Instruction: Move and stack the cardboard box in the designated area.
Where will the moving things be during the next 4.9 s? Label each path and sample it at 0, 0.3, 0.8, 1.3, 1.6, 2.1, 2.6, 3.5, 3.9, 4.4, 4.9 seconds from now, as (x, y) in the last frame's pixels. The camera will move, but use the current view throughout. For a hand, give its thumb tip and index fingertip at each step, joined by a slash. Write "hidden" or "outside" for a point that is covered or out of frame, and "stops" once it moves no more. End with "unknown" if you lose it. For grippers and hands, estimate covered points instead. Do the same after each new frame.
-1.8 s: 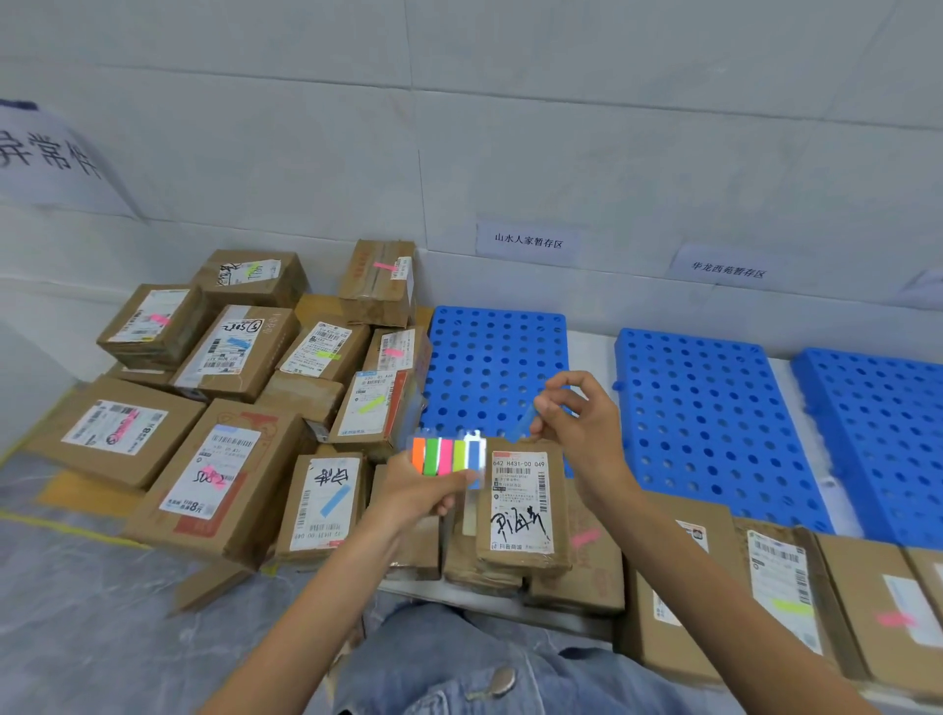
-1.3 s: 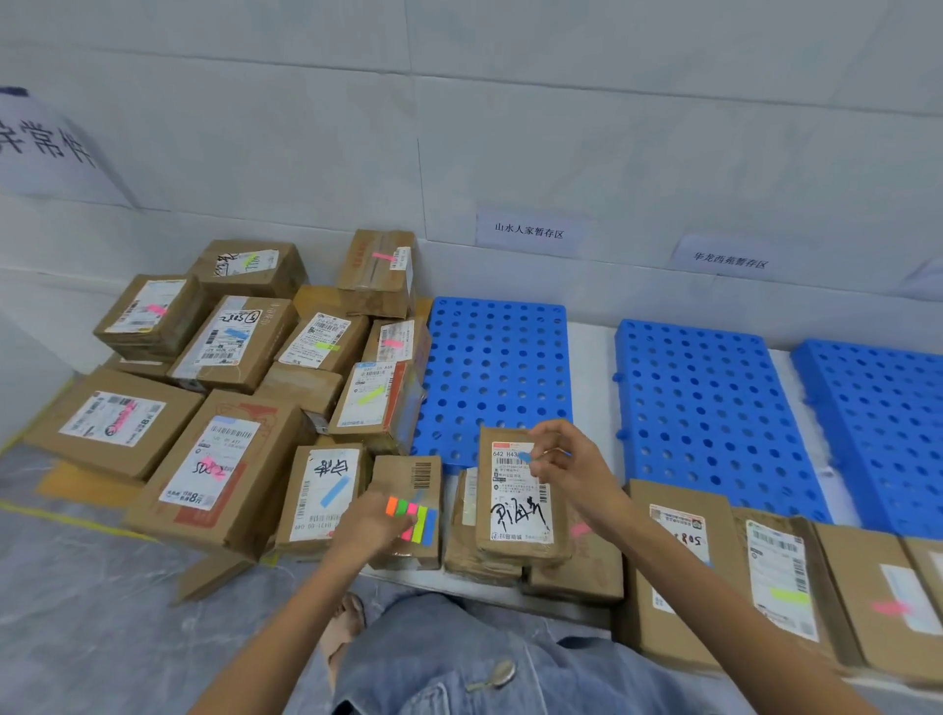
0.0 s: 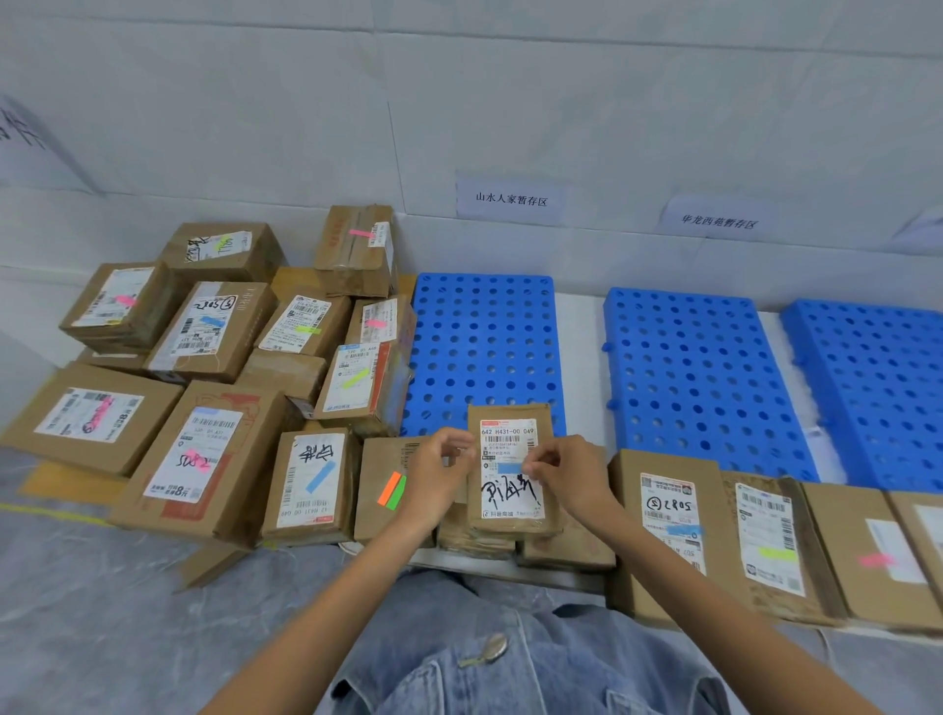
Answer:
blue sticky tab: (510, 467) (509, 474) (514, 478) (501, 395) (348, 278) (274, 215) (290, 235) (263, 246) stops
small box with black handwriting on label: (511, 469) (512, 468) (514, 465) (495, 386) (347, 272) (274, 219) (296, 244) (283, 253) stops
taped box with pink tab: (357, 249) (357, 249) (357, 249) (357, 249) (357, 249) (366, 254) (418, 251) (443, 271) (417, 265) (399, 269) (381, 273)
small box with numbered label and blue tab: hidden hidden hidden hidden hidden hidden (351, 255) (363, 256) (326, 206) (339, 209) (427, 288)
left hand: (475, 450)/(476, 441) (499, 467)/(471, 442) (503, 465)/(476, 442) (479, 393)/(460, 376) (318, 273)/(325, 273) (250, 202)/(254, 208) (264, 226)/(263, 229) (385, 271)/(352, 231) (317, 186)/(295, 172) (272, 210)/(311, 205) (361, 269)/(376, 263)
right hand: (524, 463)/(525, 471) (528, 465)/(529, 480) (522, 465)/(523, 467) (523, 380)/(532, 328) (397, 254)/(402, 233) (353, 230)/(374, 252) (411, 233)/(424, 257) (441, 256)/(449, 280) (414, 248)/(421, 271) (362, 180)/(338, 205) (447, 235)/(419, 262)

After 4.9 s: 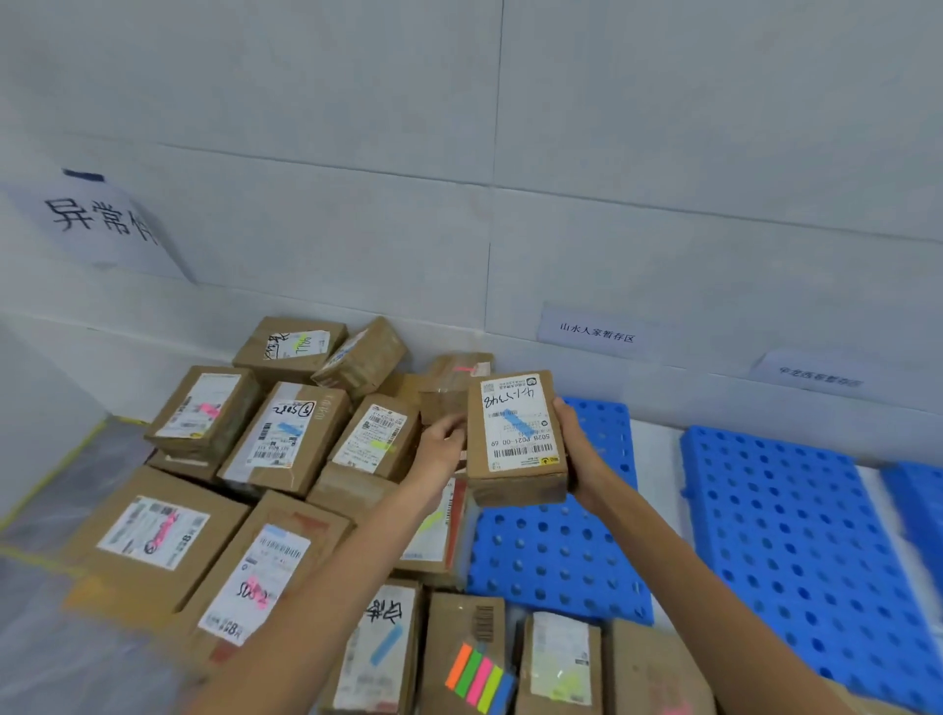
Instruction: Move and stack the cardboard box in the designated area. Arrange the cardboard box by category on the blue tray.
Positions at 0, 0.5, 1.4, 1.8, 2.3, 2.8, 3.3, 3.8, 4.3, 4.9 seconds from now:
small box with numbered label and blue tab: (516, 435) (439, 362) (408, 354) stops
long narrow cardboard box: (224, 647) (224, 647) (224, 647) (224, 647) (224, 647) (224, 647) (229, 633) (178, 625) outside outside
left hand: (461, 427)/(474, 416) (393, 326)/(403, 332) outside/(17, 538) outside outside (57, 661)/(74, 659) (193, 665)/(185, 658) (140, 659)/(117, 650) outside outside
right hand: (554, 400)/(518, 419) (445, 329)/(454, 348) (232, 466)/(206, 480) outside (54, 632)/(34, 649) (188, 610)/(192, 613) (268, 607)/(291, 586) (231, 602)/(243, 577) outside outside

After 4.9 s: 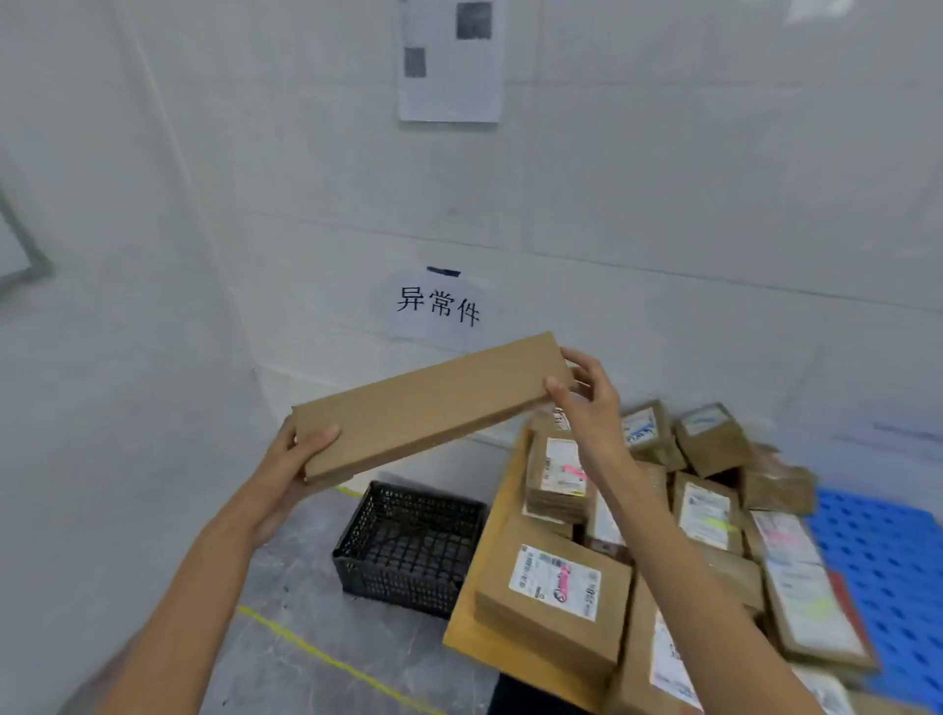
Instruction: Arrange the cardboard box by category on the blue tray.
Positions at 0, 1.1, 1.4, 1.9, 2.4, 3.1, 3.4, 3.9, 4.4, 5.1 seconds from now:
long narrow cardboard box: (432, 405) outside outside outside outside outside outside outside outside outside
left hand: (341, 431)/(337, 410) outside outside outside outside outside outside outside outside/(922, 706) outside
right hand: (547, 381)/(559, 353) outside outside outside outside outside outside outside outside outside

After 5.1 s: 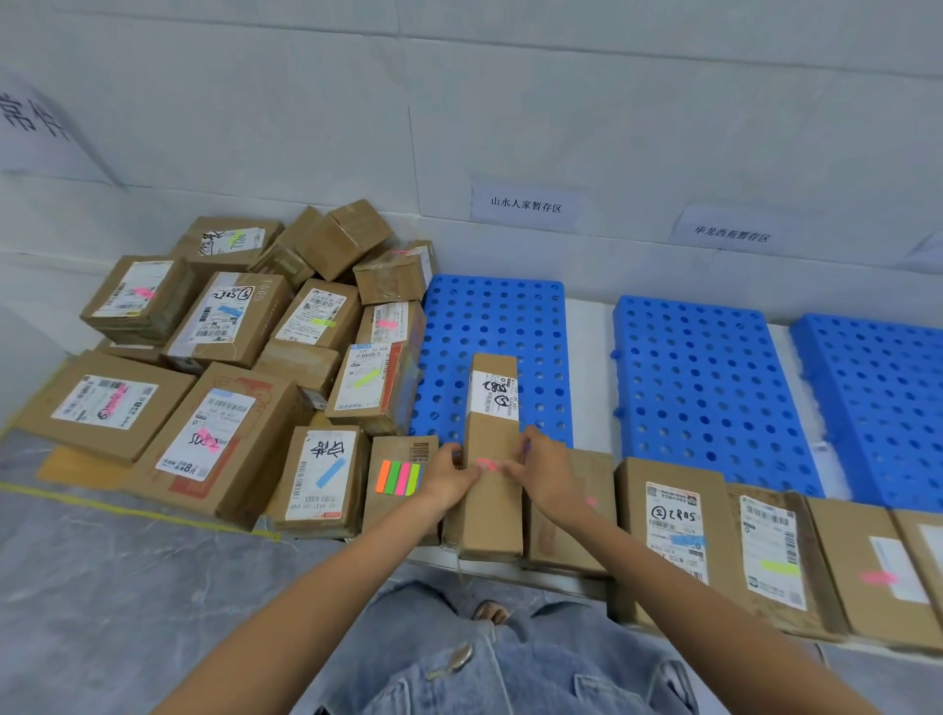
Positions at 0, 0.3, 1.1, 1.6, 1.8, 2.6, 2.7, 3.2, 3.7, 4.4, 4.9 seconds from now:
pad of multicolored sticky tabs: (402, 478) (402, 478) (402, 478) (408, 479) (405, 479) (555, 347) (586, 334) (603, 301) (584, 314) stops
long narrow cardboard box: (492, 456) (497, 448) (600, 377) (600, 385) (600, 385) (600, 385) (600, 385) (600, 385) (600, 385) (613, 364) (560, 306)
pink sticky tab: (489, 464) (499, 446) (600, 380) (603, 395) (603, 395) (603, 395) (603, 395) (603, 395) (603, 395) (620, 346) (560, 292)
left hand: (488, 462)/(464, 448) (480, 440)/(469, 427) (552, 376)/(548, 361) (403, 480)/(413, 441) (401, 483)/(401, 447) (497, 332)/(499, 329) (512, 326)/(513, 323) (543, 318)/(552, 319) (552, 347)/(562, 350) (606, 341)/(604, 328) (541, 295)/(542, 278)
right hand: (495, 460)/(517, 458) (522, 448)/(527, 446) (622, 385)/(620, 371) (467, 427)/(453, 432) (461, 444)/(448, 451) (585, 353)/(579, 360) (614, 337)/(610, 343) (626, 293)/(628, 298) (629, 315)/(622, 321) (623, 345)/(623, 337) (568, 306)/(581, 277)

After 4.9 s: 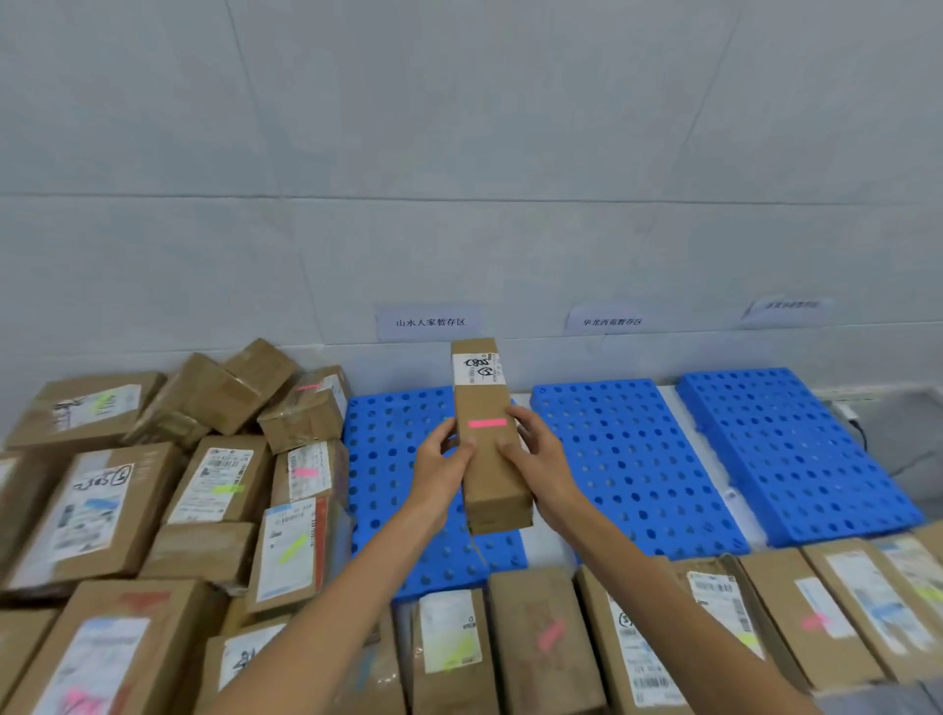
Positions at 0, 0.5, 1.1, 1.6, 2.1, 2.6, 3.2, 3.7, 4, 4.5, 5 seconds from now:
long narrow cardboard box: (489, 433) (393, 430) (369, 440) (368, 433) stops
pink sticky tab: (488, 423) (393, 434) (376, 449) (366, 441) stops
red-printed box with pink tab: (544, 643) (544, 643) (544, 643) (544, 643) (544, 643) (533, 637) (511, 493) (434, 432) (420, 406) (420, 395) (420, 395)
left hand: (472, 436)/(468, 416) (364, 445)/(369, 416) (359, 457)/(363, 422) (349, 480)/(361, 452) (463, 603)/(476, 599) (509, 649)/(516, 635) (503, 511)/(505, 484) (413, 447)/(390, 424) (406, 434)/(378, 425) (386, 465)/(374, 428) (439, 673)/(436, 624)
right hand: (500, 442)/(505, 410) (401, 455)/(395, 418) (386, 458)/(380, 427) (504, 474)/(487, 460) (563, 639)/(562, 629) (540, 649)/(547, 621) (565, 512)/(542, 482) (451, 457)/(457, 417) (448, 428)/(441, 386) (442, 423)/(445, 385) (493, 681)/(471, 643)

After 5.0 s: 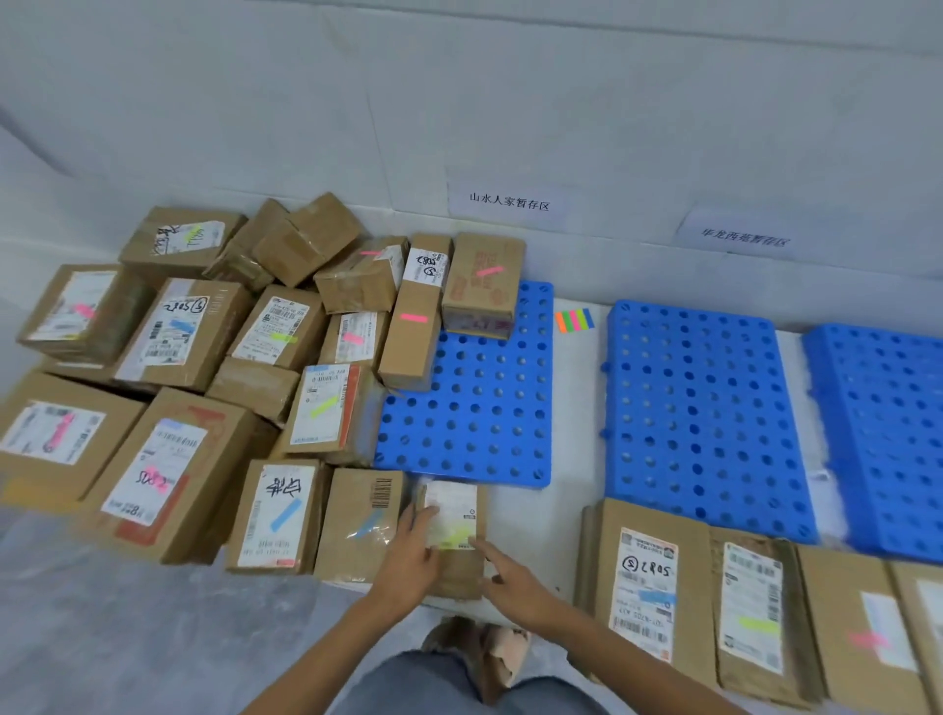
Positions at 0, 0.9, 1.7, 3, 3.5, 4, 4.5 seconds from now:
small box with yellow tab: (449, 537) (667, 351) (659, 317) stops
large box marked 2805 with blue tab: (645, 594) (645, 594) (645, 594) outside outside outside outside
left hand: (433, 549)/(441, 508) (652, 371)/(658, 344) (636, 349)/(633, 317) outside outside (933, 398)/(927, 337) (908, 473)/(884, 438)
right hand: (480, 573)/(470, 534) (708, 379)/(698, 348) (714, 359)/(714, 334) outside outside outside outside

